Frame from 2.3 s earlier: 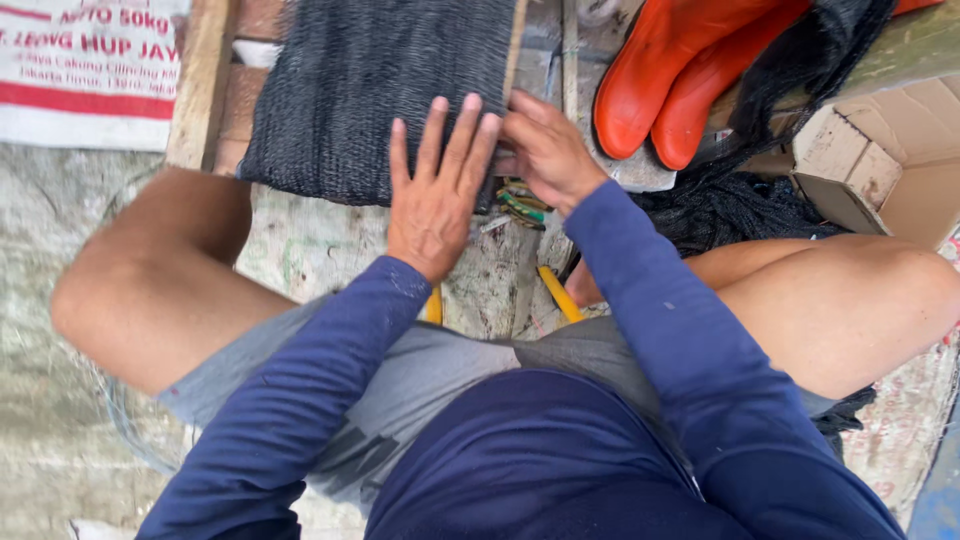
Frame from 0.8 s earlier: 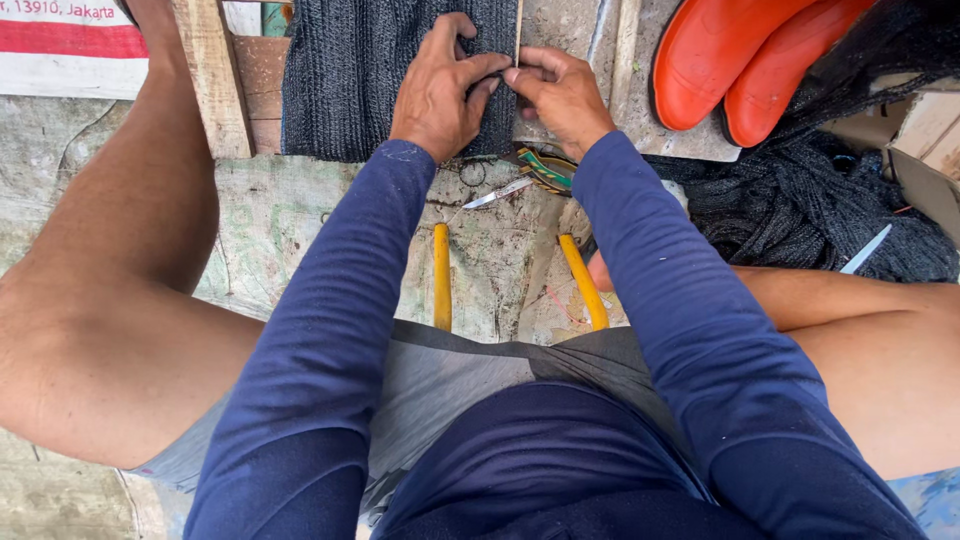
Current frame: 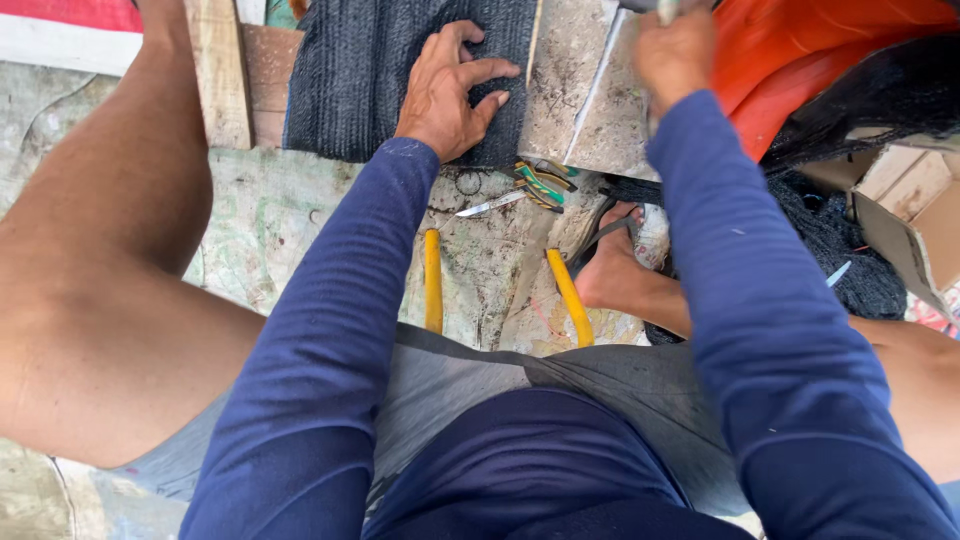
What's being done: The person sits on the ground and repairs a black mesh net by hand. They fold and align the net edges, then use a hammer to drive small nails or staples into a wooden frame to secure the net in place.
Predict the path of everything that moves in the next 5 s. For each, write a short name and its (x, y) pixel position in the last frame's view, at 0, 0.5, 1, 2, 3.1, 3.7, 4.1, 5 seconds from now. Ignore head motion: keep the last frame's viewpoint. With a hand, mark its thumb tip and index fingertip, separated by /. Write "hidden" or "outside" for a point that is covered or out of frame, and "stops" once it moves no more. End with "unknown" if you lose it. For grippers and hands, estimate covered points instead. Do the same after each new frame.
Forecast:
black mesh net: (382, 75) (382, 75) (382, 75) (382, 75) (382, 75) (494, 60) (487, 12) (763, 165)
wooden slatted frame: (307, 72) (307, 72) (307, 72) (307, 72) (307, 72) (307, 72) (307, 72) outside
claw hammer with pale wooden handle: (667, 15) (659, 147) (567, 134) (610, 95) (567, 163) (614, 97) (629, 134) (629, 134)
left hand: (500, 98)/(509, 72) (496, 93)/(504, 60) (499, 94)/(509, 49) (499, 111)/(510, 55) (513, 114)/(533, 41) (413, 11)/outside (490, 185)/(518, 112) (520, 146)/outside
right hand: (645, 10)/outside (637, 208)/(635, 203) (578, 201)/(587, 135) (601, 208)/(613, 147) (597, 234)/(609, 181) (585, 152)/(612, 122) (520, 121)/(533, 121) (660, 55)/(667, 30)

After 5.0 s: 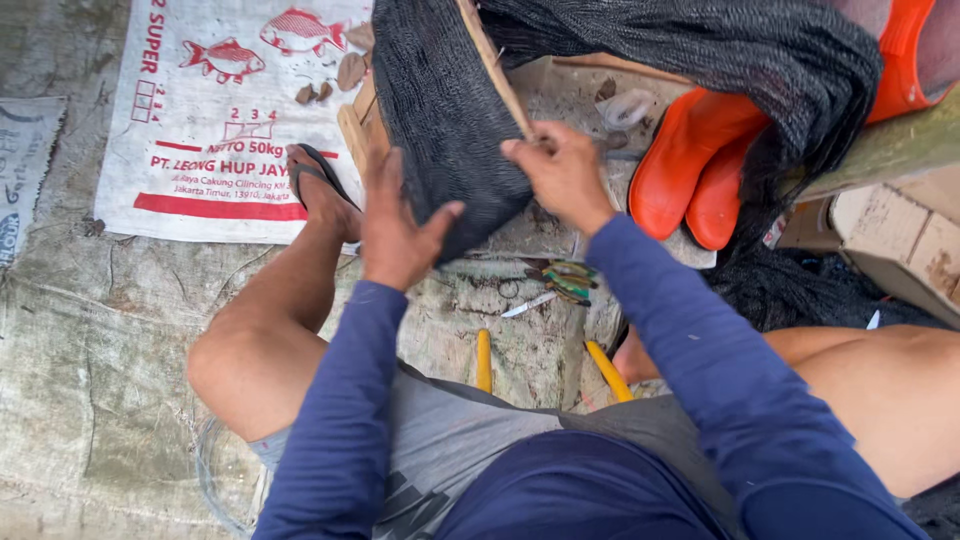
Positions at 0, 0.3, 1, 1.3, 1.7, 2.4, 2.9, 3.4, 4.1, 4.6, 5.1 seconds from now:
black mesh net: (442, 127) (515, 128) (380, 142) (329, 160) (375, 209) (451, 181) (456, 172) (459, 173) (442, 202) (451, 201) (449, 193)
wooden slatted frame: (420, 135) (508, 180) (405, 197) (355, 215) (386, 252) (457, 203) stops
left hand: (456, 207)/(392, 152) (470, 208)/(380, 143) (315, 182)/(312, 157) (167, 227)/(191, 194) (216, 197)/(239, 169) (353, 156)/(365, 152) (429, 224)/(407, 195) (419, 238)/(418, 235) unknown
right hand: (509, 146)/(515, 137) (650, 69)/(672, 49) (549, 158)/(556, 119) (619, 171)/(614, 164) (789, 33)/(751, 36) (521, 221)/(517, 185) (511, 175)/(508, 166) (528, 193)/(519, 186) (433, 214)/(441, 223) (432, 254)/(443, 262) (411, 244)/(424, 253)

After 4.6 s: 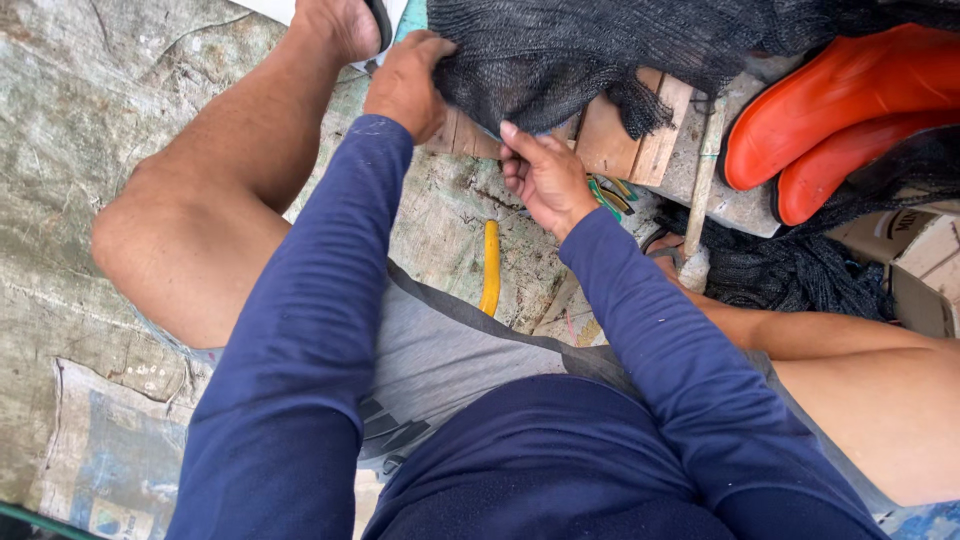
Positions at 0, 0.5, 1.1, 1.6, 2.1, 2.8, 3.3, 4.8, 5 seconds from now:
black mesh net: (547, 52) (548, 38) (548, 32) (542, 19) (544, 26) (539, 41) (536, 56) (545, 64) (545, 67)
wooden slatted frame: (570, 83) (570, 83) (571, 76) (582, 65) (596, 67) (589, 75) stops
left hand: (432, 86)/(451, 37) (428, 74)/(430, 73) (425, 83)/(428, 43) (413, 85)/(421, 59) (415, 102)/(413, 85) (438, 137)/(435, 130) (443, 147)/(443, 148) (478, 148)/(451, 149) (478, 147)/(451, 148)
right hand: (506, 127)/(512, 143) (490, 103)/(498, 123) (507, 154)/(495, 161) (539, 124)/(508, 131) (552, 114)/(516, 121) (547, 125)/(523, 131) (544, 131)/(526, 138) (547, 134)/(560, 151) (550, 139)/(557, 151)

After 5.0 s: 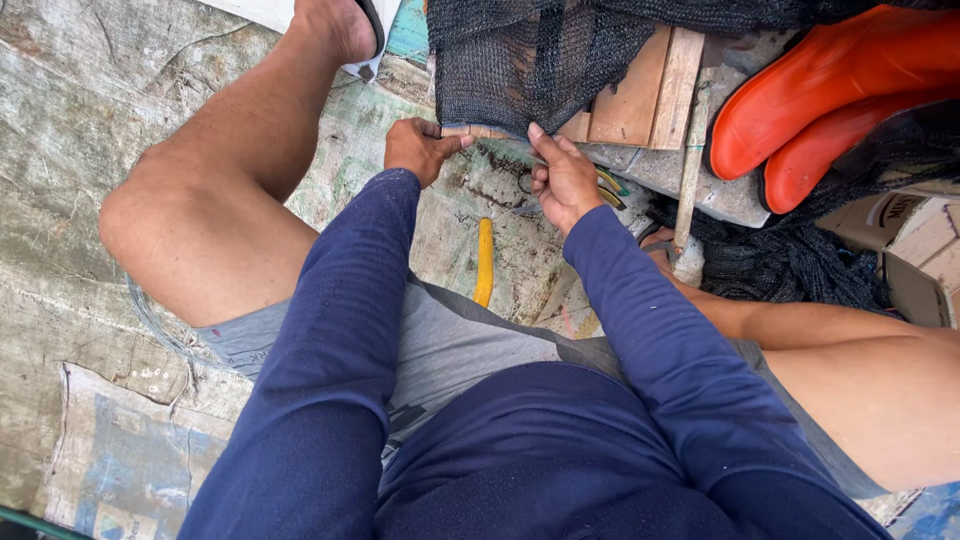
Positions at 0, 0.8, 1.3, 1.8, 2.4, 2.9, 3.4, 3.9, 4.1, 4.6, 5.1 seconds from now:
black mesh net: (533, 60) (519, 51) (524, 55) (522, 60) (519, 61) (521, 70) (516, 75) (519, 60) (527, 62) (543, 76) (550, 79)
wooden slatted frame: (578, 67) (573, 69) (580, 71) (577, 70) (568, 87) stops
left hand: (468, 139)/(442, 141) (464, 139)/(439, 140) (462, 137)/(437, 137) (452, 141)/(438, 133) (422, 116)/(431, 117) (446, 126)/(434, 129) (447, 129)/(434, 128) (452, 130)/(438, 133) stops
right hand: (537, 129)/(544, 142) (479, 95)/(488, 108) (454, 124)/(459, 135) (460, 135)/(466, 146) (465, 138)/(468, 147) (479, 139)/(479, 150) (534, 119)/(533, 133) (609, 62)/(621, 78) (660, 56)/(663, 53) (667, 122)/(672, 123) (677, 123)/(659, 111)

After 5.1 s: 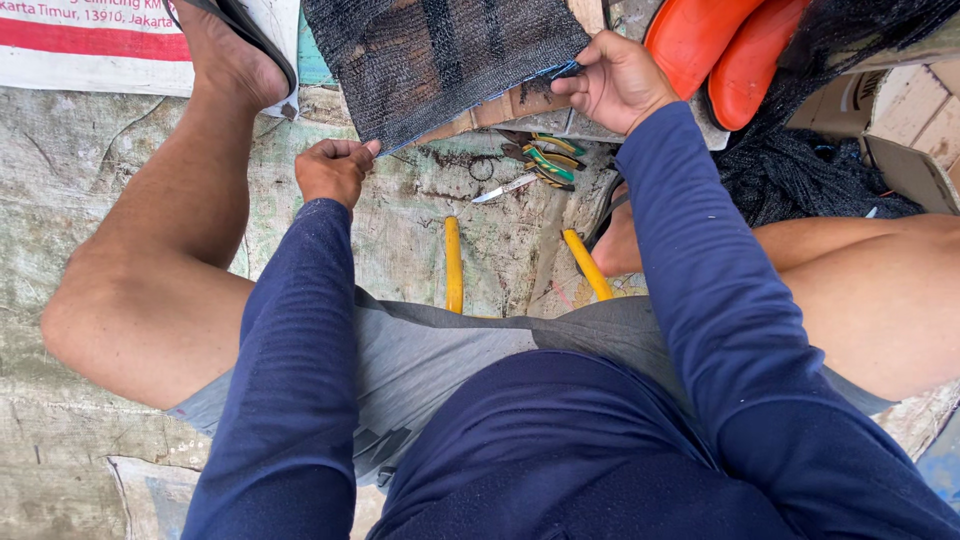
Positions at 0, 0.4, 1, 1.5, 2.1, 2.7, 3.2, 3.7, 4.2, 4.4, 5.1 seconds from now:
black mesh net: (442, 57) (440, 54) (448, 47) (467, 63) (466, 62) (469, 61) (466, 62) (466, 58) (469, 38) (466, 35) (474, 2)
wooden slatted frame: (465, 63) (465, 63) (465, 63) (465, 63) (465, 63) (465, 63) (465, 63) (465, 63) (483, 40) (480, 37) (483, 10)
left hand: (376, 145)/(365, 152) (373, 144)/(362, 150) (371, 144)/(360, 150) (370, 137)/(358, 144) (369, 138)/(359, 142) (368, 135)/(357, 140) (371, 139)/(358, 138) (372, 137)/(358, 134) (375, 133)/(358, 138) (372, 134)/(356, 138) (359, 136)/(355, 123)
right hand: (583, 51)/(561, 45) (604, 41)/(607, 30) (614, 30)/(624, 21) (629, 60)/(629, 58) (627, 72)/(633, 65) (625, 72)/(631, 68) (629, 74)/(638, 69) (630, 75)/(638, 69) (623, 75)/(626, 75) (622, 75)/(621, 75) (661, 36)/(654, 30)

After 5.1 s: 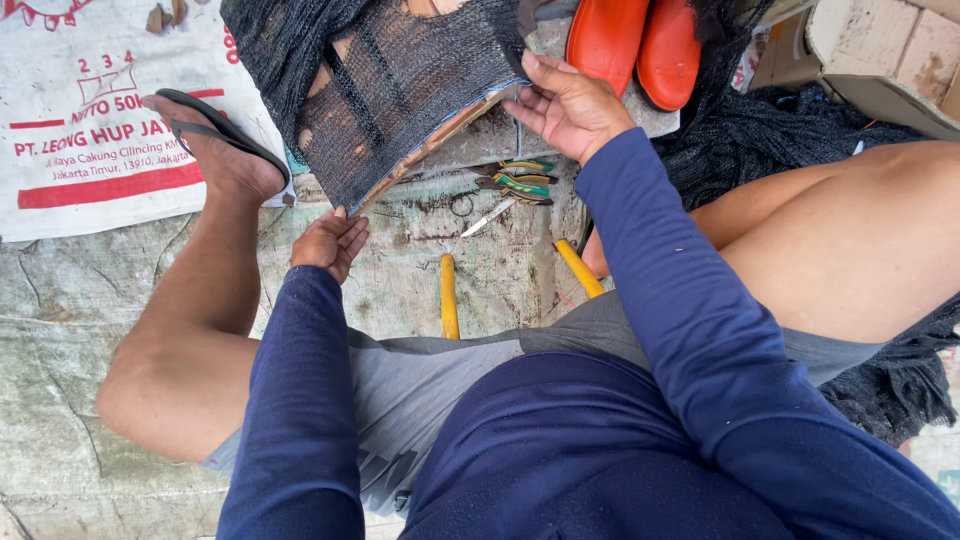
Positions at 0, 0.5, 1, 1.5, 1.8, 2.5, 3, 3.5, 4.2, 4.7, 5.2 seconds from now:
black mesh net: (390, 90) (372, 80) (365, 87) (375, 86) (348, 95) (308, 70) (282, 71) (297, 99) (304, 101) (301, 102) (278, 100)
wooden slatted frame: (402, 93) (383, 88) (384, 104) (392, 105) (371, 112) (270, 54) (248, 34) (249, 32) (256, 22) (254, 22) (240, 42)
left hand: (340, 218)/(339, 209) (333, 216)/(338, 210) (359, 209)/(368, 201) (378, 184)/(379, 190) (318, 137)/(316, 132) (357, 186)/(343, 158) (373, 181)/(325, 150) (358, 175)/(332, 145) (354, 169)/(334, 142) (352, 167)/(330, 141) (336, 165)/(314, 140)
right hand: (532, 64)/(530, 61) (488, 63)/(487, 58) (456, 48)/(470, 43) (441, 76)/(451, 69) (403, 99)/(412, 87) (359, 149)/(361, 136) (532, 36)/(529, 32) outside outside outside unknown

